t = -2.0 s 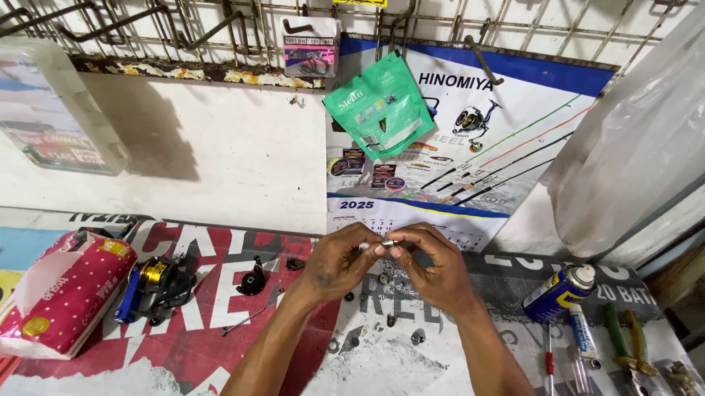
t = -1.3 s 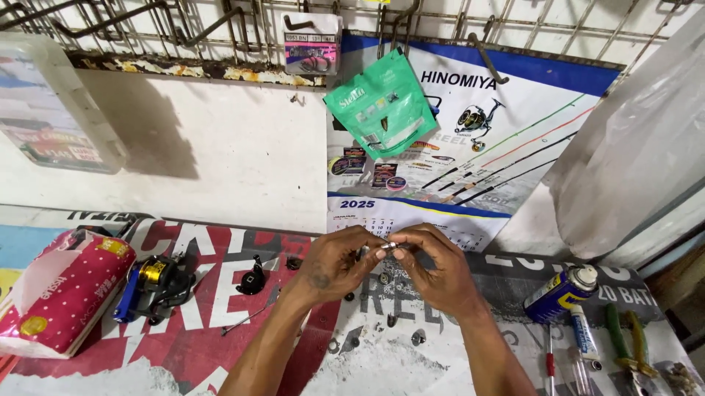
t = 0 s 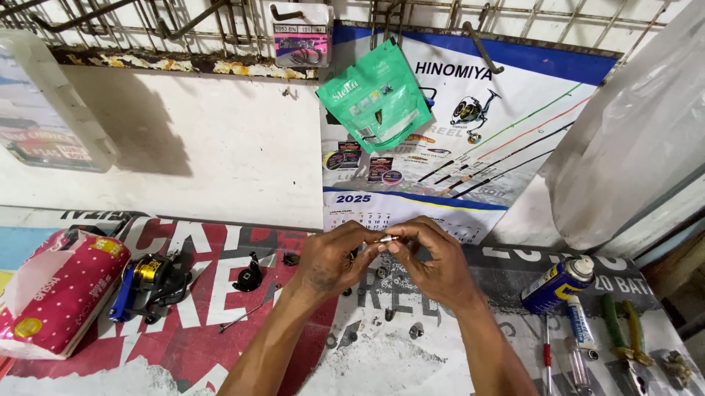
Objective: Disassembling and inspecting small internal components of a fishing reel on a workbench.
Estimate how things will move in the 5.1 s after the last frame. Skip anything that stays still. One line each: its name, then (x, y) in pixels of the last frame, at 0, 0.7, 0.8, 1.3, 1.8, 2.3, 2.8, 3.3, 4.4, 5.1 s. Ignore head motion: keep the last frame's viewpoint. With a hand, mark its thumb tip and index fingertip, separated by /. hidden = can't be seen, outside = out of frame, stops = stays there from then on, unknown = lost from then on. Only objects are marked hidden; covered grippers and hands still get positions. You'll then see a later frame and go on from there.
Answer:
left hand: (383, 242)/(379, 240) (384, 241)/(383, 237) (385, 242)/(382, 241) (383, 244)/(380, 242) (381, 236)/(389, 254) (387, 245)/(389, 242) (389, 246)/(388, 242) (386, 244)/(391, 249) (385, 241)/(391, 232) (388, 237)/(390, 240)

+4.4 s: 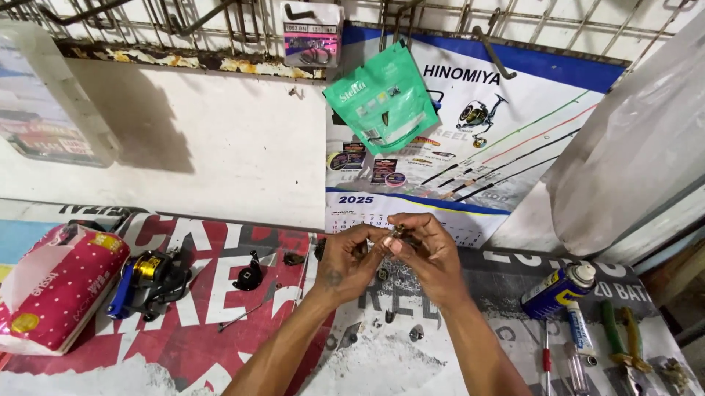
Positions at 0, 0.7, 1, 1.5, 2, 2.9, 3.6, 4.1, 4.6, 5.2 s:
small metal pinion shaft: (394, 233) (398, 233) (395, 232) (401, 234) (402, 236) (399, 239) (399, 238) (401, 237) (401, 246) (399, 250)
left hand: (389, 243)/(395, 235) (393, 240)/(395, 243) (391, 240)/(391, 239) (391, 241)/(391, 238) (393, 242)/(392, 241) (395, 244)/(392, 244) (393, 246)/(389, 242) (396, 241)/(392, 242) (393, 248)/(395, 246) (396, 252)/(396, 251)
right hand: (394, 245)/(397, 223) (400, 243)/(397, 225) (404, 248)/(397, 223) (418, 234)/(413, 222) (413, 239)/(405, 227) (404, 245)/(395, 232) (407, 244)/(398, 230) (408, 242)/(401, 228) (400, 256)/(395, 230) (391, 258)/(396, 246)

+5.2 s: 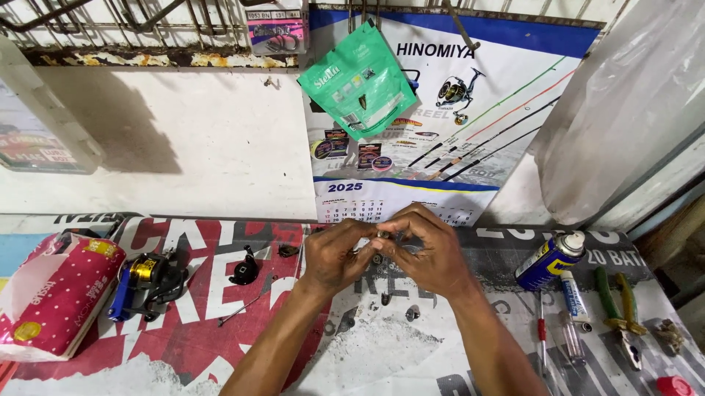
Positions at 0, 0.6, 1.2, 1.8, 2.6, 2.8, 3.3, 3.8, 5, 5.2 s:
small metal pinion shaft: (382, 234) (383, 229) (383, 228) (383, 225) (383, 234) (384, 231) (379, 244) (316, 277) stops
left hand: (379, 236)/(380, 235) (377, 231)/(379, 227) (374, 232)/(377, 228) (375, 229)/(375, 227) (378, 236)/(375, 237) (374, 235)/(372, 227) (371, 246)/(367, 243) (308, 283)/(312, 282) (308, 278)/(308, 277) (314, 285)/(308, 285)
right hand: (375, 243)/(379, 230) (387, 235)/(380, 221) (387, 243)/(380, 219) (389, 231)/(377, 217) (388, 227)/(387, 225) (380, 245)/(385, 222) (382, 233)/(387, 233) (321, 283)/(310, 270) (320, 280)/(313, 268) (322, 279)/(316, 272)

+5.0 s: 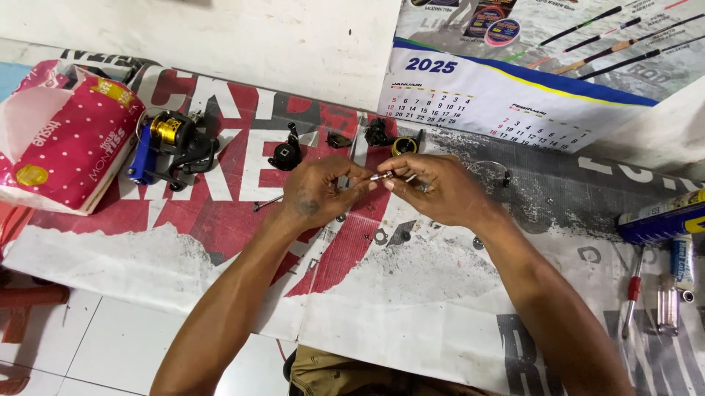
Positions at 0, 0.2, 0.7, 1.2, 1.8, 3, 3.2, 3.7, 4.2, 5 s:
left hand: (372, 177)/(370, 176) (375, 188)/(367, 186) (373, 186)/(373, 182) (373, 188)/(363, 193) (371, 180)/(364, 189) stops
right hand: (387, 182)/(379, 165) (387, 182)/(380, 172) (386, 192)/(386, 181) (394, 191)/(386, 178) (394, 160)/(382, 155) (392, 174)/(370, 146) (393, 171)/(369, 142) (389, 174)/(366, 144) (387, 177)/(371, 157) (394, 166)/(378, 149)

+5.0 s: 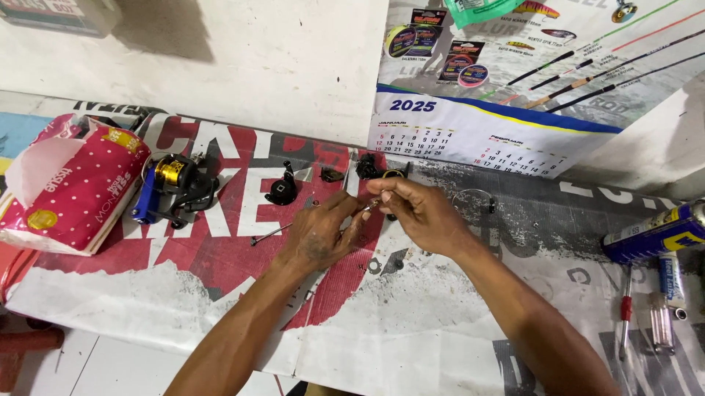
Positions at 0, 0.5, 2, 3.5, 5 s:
small metal pinion shaft: (371, 206) (369, 204) (370, 210) (386, 218) (315, 233)
left hand: (364, 213)/(357, 216) (362, 212)/(354, 218) (364, 214)/(356, 214) (368, 227)/(360, 227) (313, 243)/(303, 236)
right hand: (384, 196)/(368, 182) (382, 200)/(359, 183) (373, 223)/(364, 202) (384, 229)/(385, 224) (449, 204)/(439, 177)

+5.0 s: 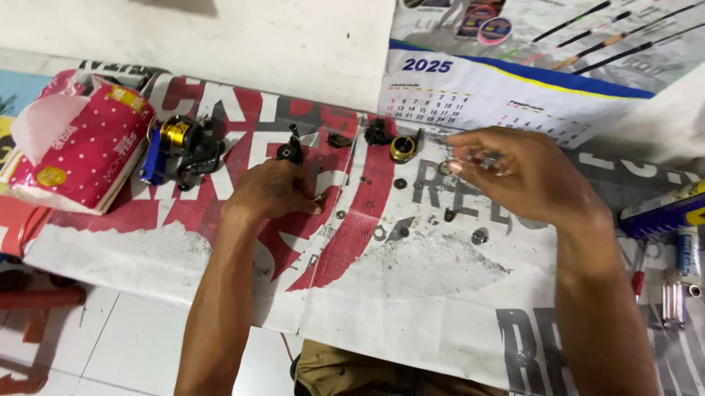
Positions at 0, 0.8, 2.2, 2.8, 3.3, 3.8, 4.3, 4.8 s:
small metal pinion shaft: (318, 199) hidden (333, 196) (333, 196) (333, 196) hidden hidden hidden
round dark metal drive gear: (479, 235) (479, 235) (473, 215) (475, 216) (472, 217) (490, 210) (496, 200) (493, 201)
left hand: (316, 210)/(307, 203) (376, 177)/(389, 165) (473, 216)/(482, 203) (482, 229)/(484, 206) (477, 229)/(483, 205) (401, 219)/(411, 205) (324, 217)/(333, 203) (339, 223)/(352, 211)
right hand: (457, 171)/(448, 142) (503, 252)/(495, 233) (489, 222)/(487, 211) (490, 222)/(488, 213) (486, 222)/(482, 214) (499, 215)/(498, 207) (508, 205)/(505, 195) (503, 206)/(503, 196)

